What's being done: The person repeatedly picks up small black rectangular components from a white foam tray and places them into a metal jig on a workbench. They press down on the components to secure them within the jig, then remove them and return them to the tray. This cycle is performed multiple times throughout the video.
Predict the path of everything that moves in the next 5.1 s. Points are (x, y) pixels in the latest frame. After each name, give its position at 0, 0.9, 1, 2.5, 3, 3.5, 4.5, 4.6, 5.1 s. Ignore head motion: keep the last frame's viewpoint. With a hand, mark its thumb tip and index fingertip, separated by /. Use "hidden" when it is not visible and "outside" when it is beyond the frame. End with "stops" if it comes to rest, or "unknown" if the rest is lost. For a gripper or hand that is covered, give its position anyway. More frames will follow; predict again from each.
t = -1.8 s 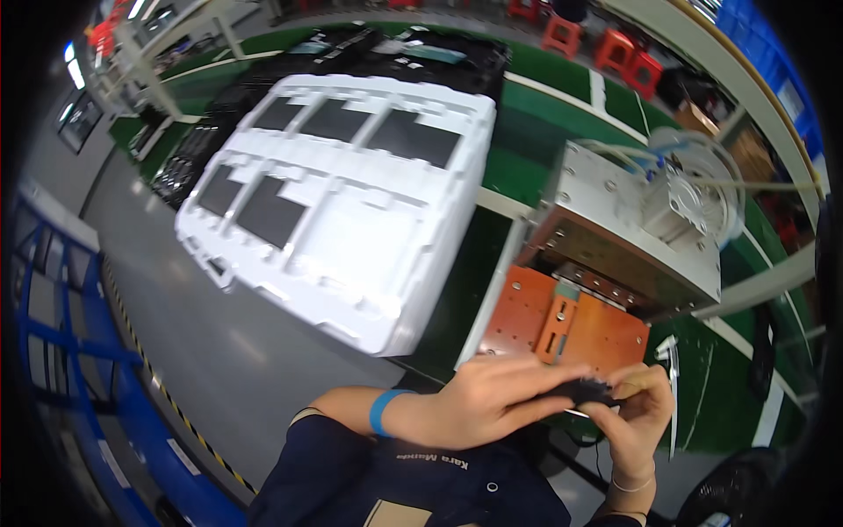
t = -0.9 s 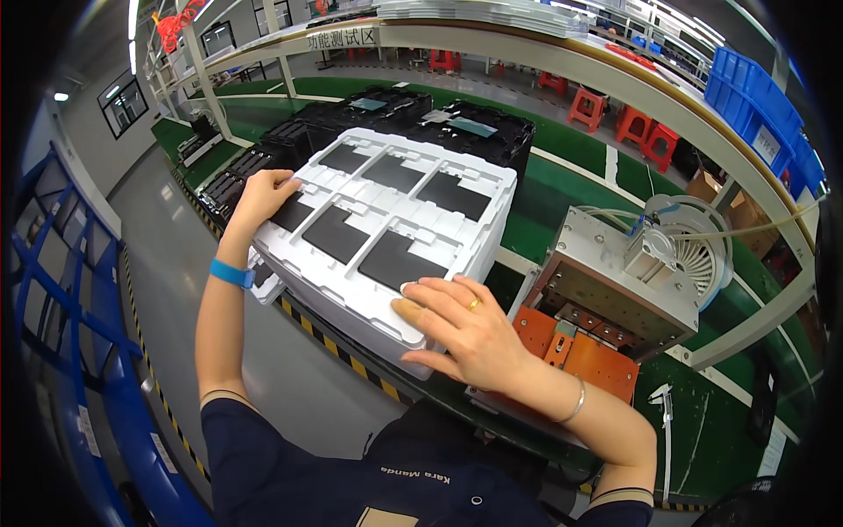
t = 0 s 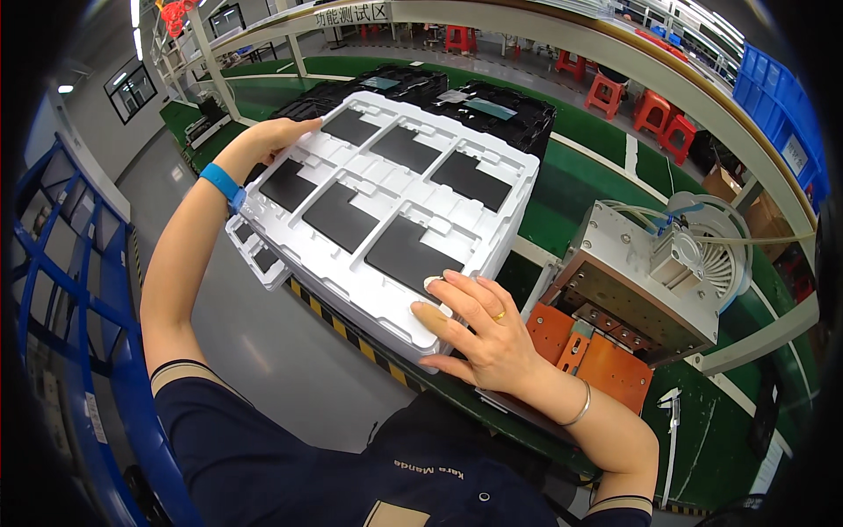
white plastic tray: (389, 200) (320, 155) (296, 144) (208, 217) (208, 217) (208, 217) hidden hidden hidden
black L-shaped component: hidden (474, 184) (474, 184) (474, 184) (470, 181) (531, 233) (579, 396) stops
black L-shaped component: hidden hidden hidden (336, 142) (365, 149) (376, 131) (420, 184) stops
left hand: (324, 122)/(300, 142) (226, 104)/(243, 105) (209, 117)/(227, 119) (220, 194)/(204, 189) (395, 133)/(387, 129) (407, 91)/(388, 109) (528, 450)/(567, 401) stops
right hand: (422, 360)/(414, 309) (443, 343)/(443, 294) (443, 344)/(443, 294) (482, 297)/(521, 226) (467, 202)/(504, 185) (532, 257)/(551, 221) (588, 392)/(589, 371) (589, 389)/(589, 367) (589, 389)/(598, 370)

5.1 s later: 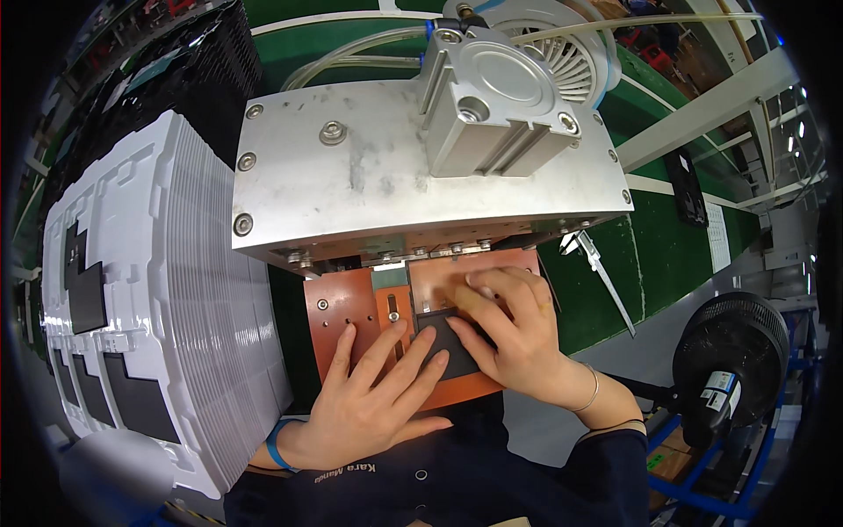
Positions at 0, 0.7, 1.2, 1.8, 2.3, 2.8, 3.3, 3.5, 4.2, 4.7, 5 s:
black L-shaped component: (450, 347) (449, 346) (451, 346) (448, 299) (443, 295) (443, 299) (444, 299) (444, 298) (459, 349) hidden (72, 239)
black L-shaped component: (86, 298) (86, 298) (86, 298) (86, 298) (86, 298) (86, 298) (86, 298) (86, 298) (86, 298) (86, 298) (95, 272)
left hand: (444, 422)/(436, 358) (443, 423)/(437, 359) (443, 419)/(437, 356) (452, 406)/(427, 321) (452, 397)/(432, 320) (450, 400)/(432, 327) (446, 395)/(431, 326) (445, 393)/(431, 325) (448, 392)/(419, 312) unknown
right hand: (459, 322)/(455, 299) (465, 324)/(452, 306) (457, 327)/(434, 303) (465, 333)/(464, 299) (463, 334)/(467, 302) (463, 336)/(472, 309) (463, 337)/(476, 312) (462, 335)/(476, 309) (479, 360)/(501, 326) (133, 334)/(109, 284) (119, 298)/(110, 253)

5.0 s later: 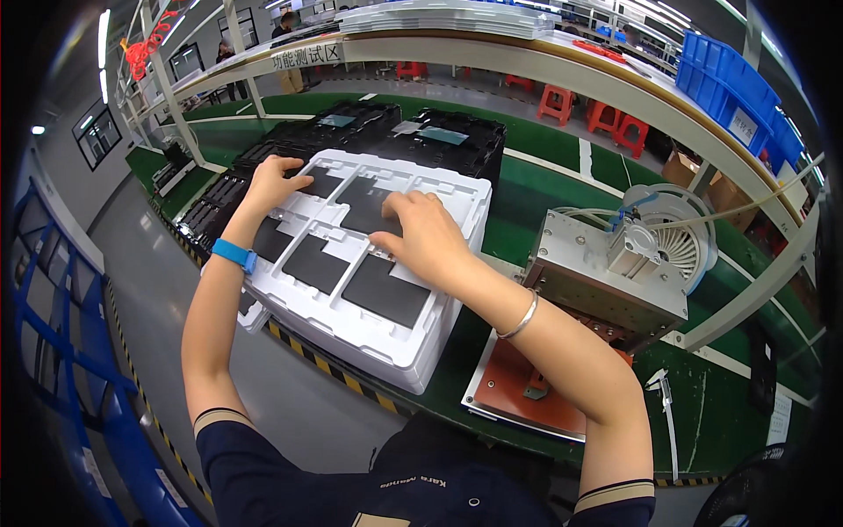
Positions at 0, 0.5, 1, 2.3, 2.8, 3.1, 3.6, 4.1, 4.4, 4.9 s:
black L-shaped component: (371, 215) (438, 204) (568, 389) (561, 394) (567, 365) (566, 371) (565, 379) (566, 364) (582, 378) (591, 382)
left hand: (307, 181)/(297, 162) (335, 194)/(342, 158) (522, 437)/(546, 404) (527, 452)/(548, 404) (538, 437)/(558, 384) (536, 441)/(557, 389) (537, 441)/(555, 391) (544, 425)/(559, 381) (547, 407)/(563, 365) (584, 379)/(587, 342)
right hand: (377, 241)/(390, 216) (466, 222)/(475, 199) (579, 389)/(584, 377) (561, 423)/(574, 397) (569, 393)/(581, 373) (569, 396)/(580, 377) (569, 398)/(582, 379) (571, 393)/(580, 378) (583, 392)/(597, 375) (599, 385)/(611, 369)

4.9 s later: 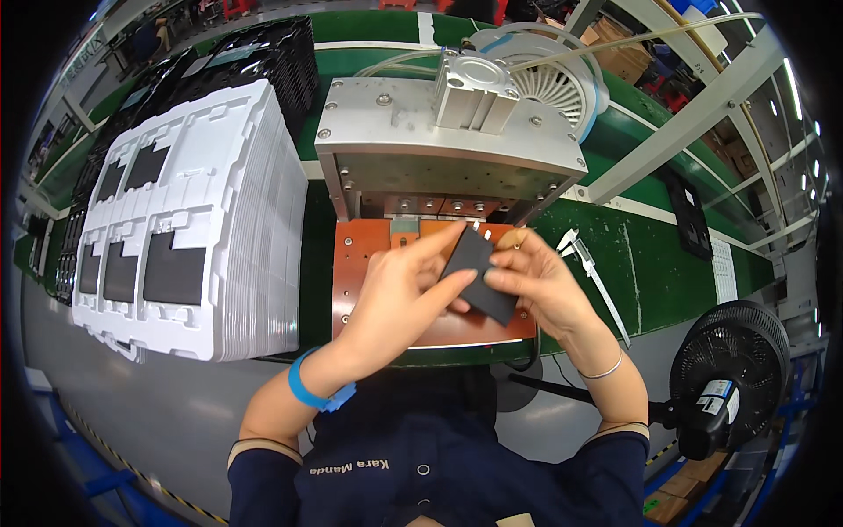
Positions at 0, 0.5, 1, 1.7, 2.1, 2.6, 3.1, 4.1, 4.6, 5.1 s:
black L-shaped component: (479, 275) (441, 310) (225, 370) (207, 143) stops
black L-shaped component: (146, 166) (146, 166) (146, 166) (146, 166) (150, 165) (123, 118) (450, 274) (440, 291) (450, 287) (446, 248)
black L-shaped component: (120, 273) (120, 273) (120, 273) (120, 273) (137, 282) (112, 276) (135, 246) (197, 186) stops
left hand: (466, 278)/(458, 227) (420, 310)/(419, 258) (204, 379)/(163, 311) (150, 160)/(139, 160) (152, 240)/(141, 242) (123, 215)/(117, 234) (242, 133)/(223, 137) (433, 374)/(433, 318) (433, 378)/(431, 306) (441, 349)/(436, 275)
right hand: (492, 277)/(503, 251) (490, 265)/(489, 245) (506, 243)/(509, 233) (242, 205)/(232, 174) (164, 174)/(183, 137) (143, 127)/(141, 95) (472, 280)/(470, 241) (453, 285)/(437, 256) (465, 326)/(470, 287) (459, 292)/(464, 264)

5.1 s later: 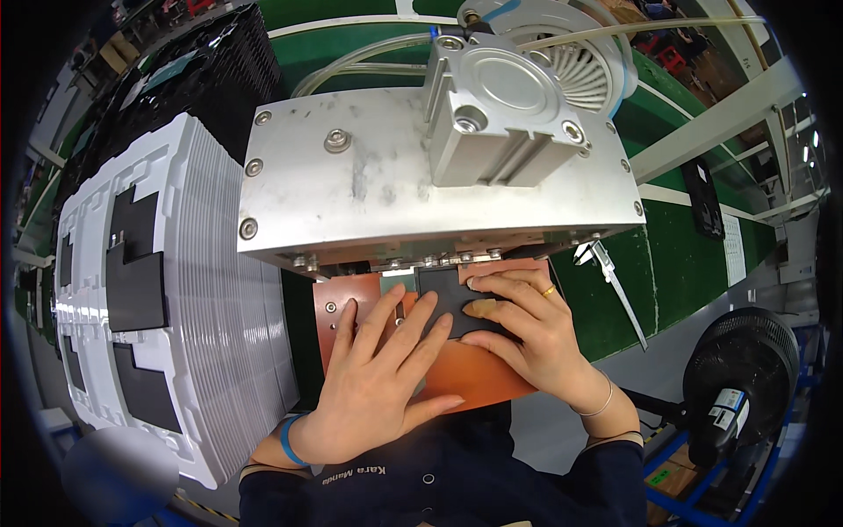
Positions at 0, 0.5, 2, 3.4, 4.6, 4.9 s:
black L-shaped component: (454, 300) (454, 313) (477, 321) (90, 246) stops
black L-shaped component: (136, 290) (136, 290) (136, 290) (509, 329) (449, 337) (458, 338)
left hand: (455, 403)/(443, 324) (461, 412)/(453, 340) (448, 381)/(443, 319) (114, 332)/(92, 268) (448, 419)/(445, 356) (450, 435)/(444, 360)
right hand: (471, 338)/(476, 309) (473, 346)/(481, 317) (487, 334)/(499, 305) (506, 375)/(516, 334) (461, 321)/(443, 294) (474, 373)/(475, 336)

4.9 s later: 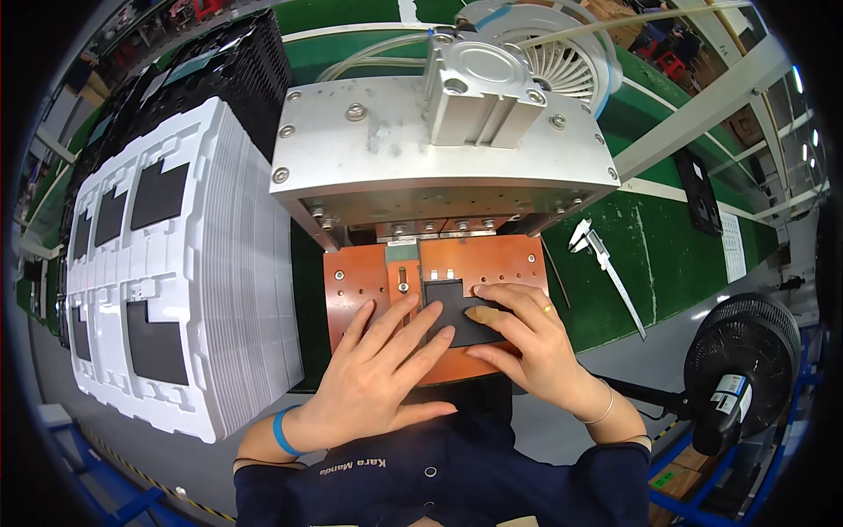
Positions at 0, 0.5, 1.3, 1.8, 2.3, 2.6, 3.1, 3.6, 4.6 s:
black L-shaped component: (457, 314) (452, 279) (458, 296) (451, 283) (471, 318) (133, 410) (107, 343) stops
black L-shaped component: (155, 347) (155, 347) (155, 347) (155, 347) (155, 347) (154, 344) (152, 340) (119, 346) (459, 324)
black L-shaped component: (80, 333) (80, 333) (80, 333) (80, 333) (80, 333) (80, 333) (85, 338) (94, 328) (118, 260)
left hand: (450, 410)/(444, 332) (455, 382)/(445, 301) (457, 390)/(446, 312) (449, 379)/(446, 305) (449, 364)/(421, 294) (139, 413)/(97, 400) (82, 325)/(81, 324) (71, 302)/(76, 300) (114, 194)/(103, 209)
right hand: (473, 347)/(473, 309) (467, 315)/(471, 283) (470, 322)/(482, 299) (467, 318)/(480, 295) (487, 340)/(519, 307) (341, 415)/(308, 321) (192, 361)/(187, 288) (155, 341)/(141, 296) (465, 301)/(462, 288)

